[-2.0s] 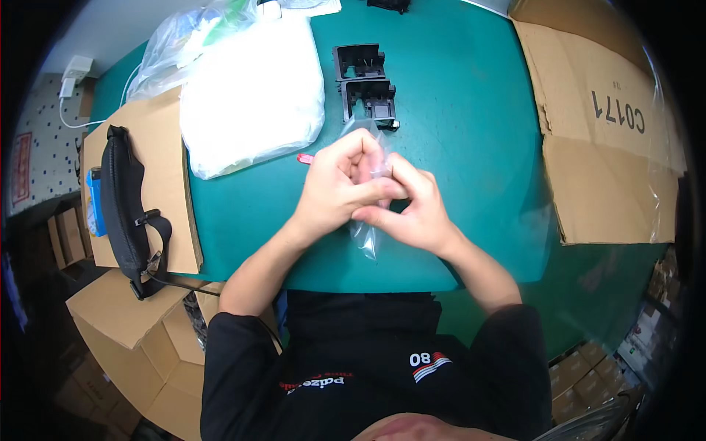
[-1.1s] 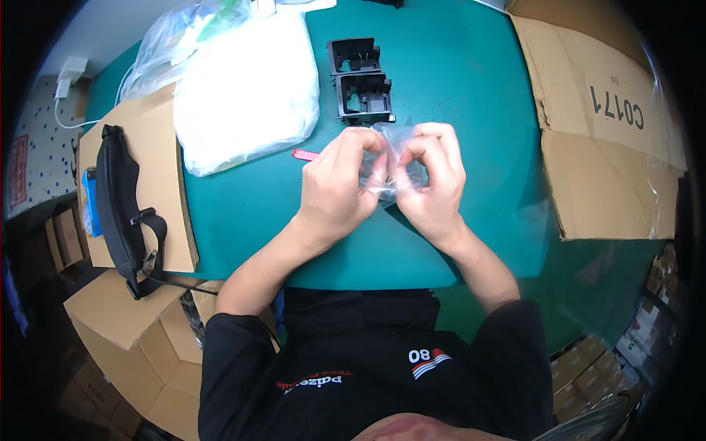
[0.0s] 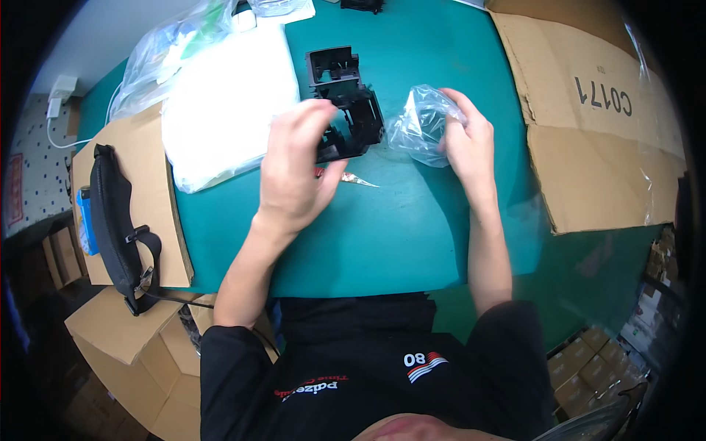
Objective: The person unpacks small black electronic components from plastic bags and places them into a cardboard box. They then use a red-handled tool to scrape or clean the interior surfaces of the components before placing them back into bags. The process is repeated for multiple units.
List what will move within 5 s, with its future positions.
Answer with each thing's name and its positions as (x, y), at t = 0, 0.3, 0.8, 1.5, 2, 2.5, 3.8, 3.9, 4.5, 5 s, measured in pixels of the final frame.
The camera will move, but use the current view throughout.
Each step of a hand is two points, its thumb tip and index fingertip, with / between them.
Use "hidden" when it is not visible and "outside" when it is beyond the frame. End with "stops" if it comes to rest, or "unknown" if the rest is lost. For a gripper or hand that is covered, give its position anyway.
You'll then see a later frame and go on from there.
black plastic housing: (352, 125) (413, 192) (386, 169) (356, 144) (353, 141) (335, 134) (456, 94) stops
small clear plastic bag: (422, 127) (402, 127) (394, 125) (364, 117) (361, 123) (341, 118) (468, 92) stops
small clear plastic bag: hidden hidden hidden hidden hidden hidden hidden hidden (328, 211) (363, 154)
left hand: (337, 152)/(332, 119) (389, 213)/(402, 182) (359, 192)/(372, 152) (349, 167)/(340, 138) (348, 166)/(325, 134) (346, 157)/(303, 134) (261, 116)/(246, 103) (259, 115)/(245, 104) (351, 173)/(358, 161) (327, 135)/(332, 130)
right hand: (453, 123)/(441, 94) (425, 134)/(417, 87) (415, 130)/(415, 88) (396, 147)/(403, 133) (381, 165)/(386, 162) (354, 188)/(360, 181) (509, 94)/(524, 79) (510, 96)/(537, 83) (347, 198)/(358, 121) (414, 115)/(401, 136)

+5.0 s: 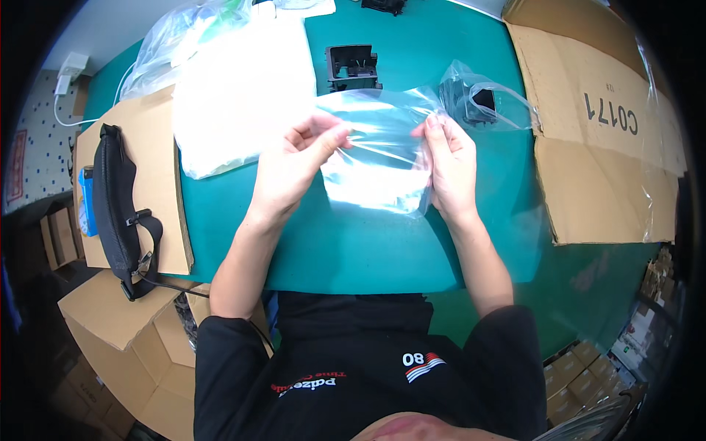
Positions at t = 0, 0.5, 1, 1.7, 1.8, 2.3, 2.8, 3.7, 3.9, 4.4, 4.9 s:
black plastic housing: (353, 67) (353, 67) (353, 67) (353, 67) (353, 67) (353, 67) (393, 156) (363, 136) (362, 126) (382, 133) (383, 133)
small clear plastic bag: (376, 152) (307, 158) (357, 159) (376, 154) (373, 153) (398, 130) (385, 101) (365, 102) (366, 107) (383, 115) (381, 132)
left hand: (343, 131)/(348, 126) (287, 112)/(289, 110) (367, 158)/(343, 157) (359, 153)/(359, 125) (342, 143)/(346, 115) (351, 103)/(349, 58) (375, 176)/(370, 122) (358, 164)/(351, 124) (362, 154)/(338, 122) (371, 147)/(356, 136) (357, 144)/(350, 110)
right hand: (429, 119)/(414, 138) (424, 121)/(438, 118) (379, 163)/(388, 168) (390, 154)/(400, 154) (397, 152)/(406, 154) (416, 119)/(406, 109) (408, 122)/(388, 114) (410, 132)/(407, 110) (379, 162)/(390, 144) (387, 143)/(406, 148) (404, 130)/(403, 130)

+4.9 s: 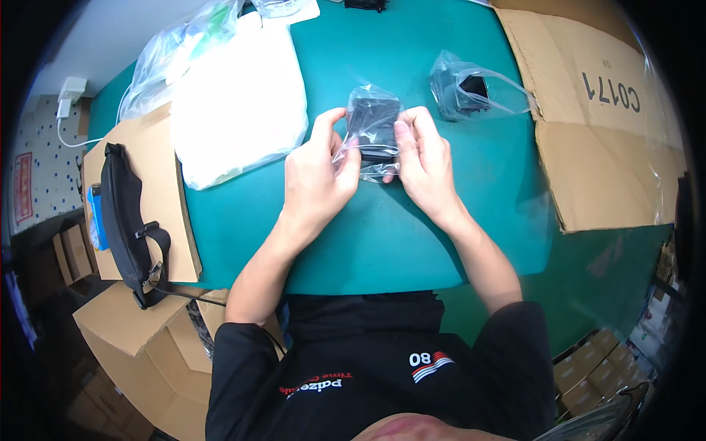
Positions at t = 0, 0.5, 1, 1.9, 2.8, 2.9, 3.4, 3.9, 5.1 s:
black plastic housing: (461, 92) (461, 92) (461, 92) (461, 92) (413, 131) (413, 131) (406, 127) (409, 129) (172, 351)
black plastic housing: (374, 130) (363, 125) (378, 124) (354, 108) (355, 116) (359, 115) (362, 117) (362, 116) (154, 350)
small clear plastic bag: (472, 89) (472, 89) (472, 89) (472, 89) (414, 126) (414, 125) (404, 119) (408, 126) (174, 351)
small clear plastic bag: (373, 130) (370, 131) (380, 124) (355, 107) (355, 111) (359, 112) (362, 113) (362, 112) (154, 350)
left hand: (350, 144)/(340, 111) (330, 133)/(333, 109) (360, 163)/(364, 117) (361, 133)/(354, 117) (378, 155)/(397, 127) (380, 155)/(399, 129) (386, 160)/(401, 124) (408, 161)/(404, 116) (142, 365)/(147, 343)
right hand: (396, 126)/(395, 125) (420, 146)/(394, 117) (395, 138)/(409, 136) (449, 101)/(487, 58) (424, 142)/(440, 92) (420, 153)/(424, 109) (412, 125)/(414, 116) (417, 104)/(415, 112) (441, 91)/(425, 89)

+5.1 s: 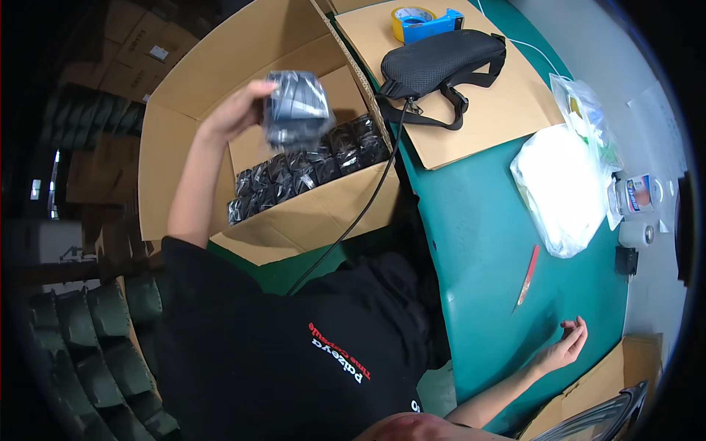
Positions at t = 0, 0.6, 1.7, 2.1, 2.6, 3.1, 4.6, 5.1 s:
black plastic housing: (296, 123) (336, 123) (364, 120) (364, 120) (364, 120) (364, 120) hidden hidden
black plastic housing: (296, 99) (330, 111) (358, 106) (358, 106) (358, 106) (358, 106) hidden hidden
small clear plastic bag: (297, 126) (336, 123) (364, 120) (364, 120) (364, 120) (364, 120) hidden hidden
small clear plastic bag: (296, 99) (330, 111) (358, 106) (358, 106) (358, 106) (358, 106) hidden hidden
left hand: (271, 82)/(294, 86) (350, 91)/(344, 105) (231, 170)/(233, 169) (232, 167)/(233, 167) (236, 170)/(236, 171) (241, 168)/(238, 171) (279, 121)/(279, 116) (230, 119)/(237, 111)

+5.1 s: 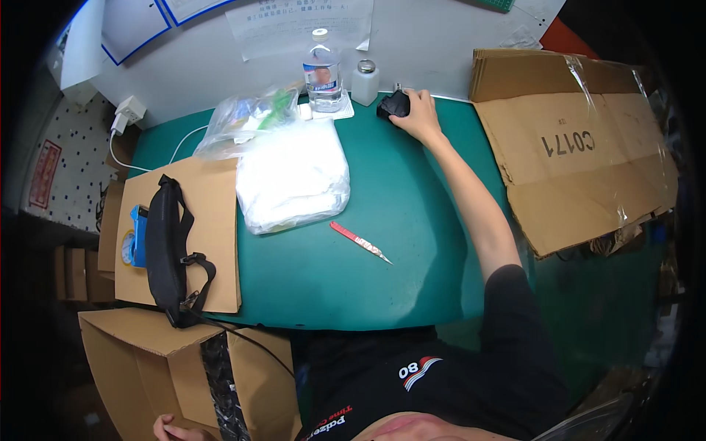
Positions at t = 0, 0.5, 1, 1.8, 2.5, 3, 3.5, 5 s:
black plastic housing: (394, 106) (402, 169) (405, 174) (414, 210) stops
red-handled scraping knife: (361, 243) (361, 243) (372, 234) (381, 215) (387, 224) stops
left hand: (165, 425)/(161, 417) (354, 259)/(359, 246) (364, 237)/(360, 231) (376, 220)/(375, 209) (384, 230)/(379, 219) (383, 227)/(375, 225) stops
right hand: (391, 118)/(404, 91) (402, 188)/(417, 166) (413, 204)/(415, 182) (398, 233)/(405, 192) (394, 235)/(402, 192) stops

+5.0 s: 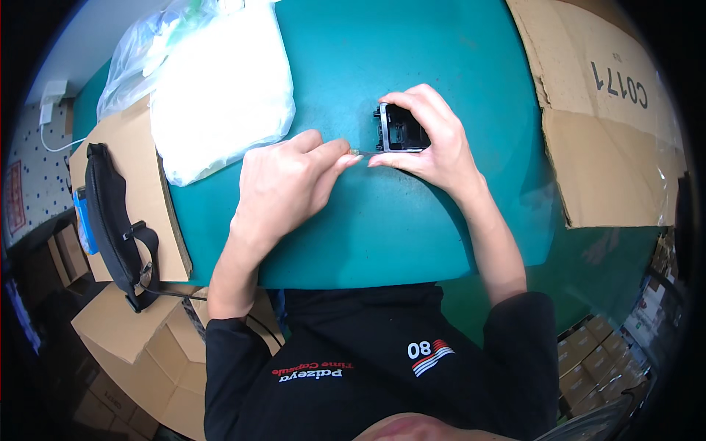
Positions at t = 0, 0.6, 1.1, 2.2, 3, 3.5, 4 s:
black plastic housing: (402, 128) (401, 127) (403, 128) (393, 169) (395, 176) (393, 175) (387, 174)
red-handled scraping knife: (354, 152) (353, 120) (356, 112) (369, 144) (372, 147) (372, 156) (355, 171)
left hand: (348, 157)/(341, 150) (348, 125)/(337, 124) (349, 119)/(338, 117) (354, 150)/(363, 133) (352, 156)/(366, 131) (353, 162)/(368, 135) (367, 169)/(365, 143)
right hand: (370, 163)/(388, 104) (370, 161)/(399, 105) (369, 162)/(400, 103) (419, 163)/(392, 119) (433, 176)/(393, 124) (427, 181)/(393, 122) (394, 218)/(390, 125)

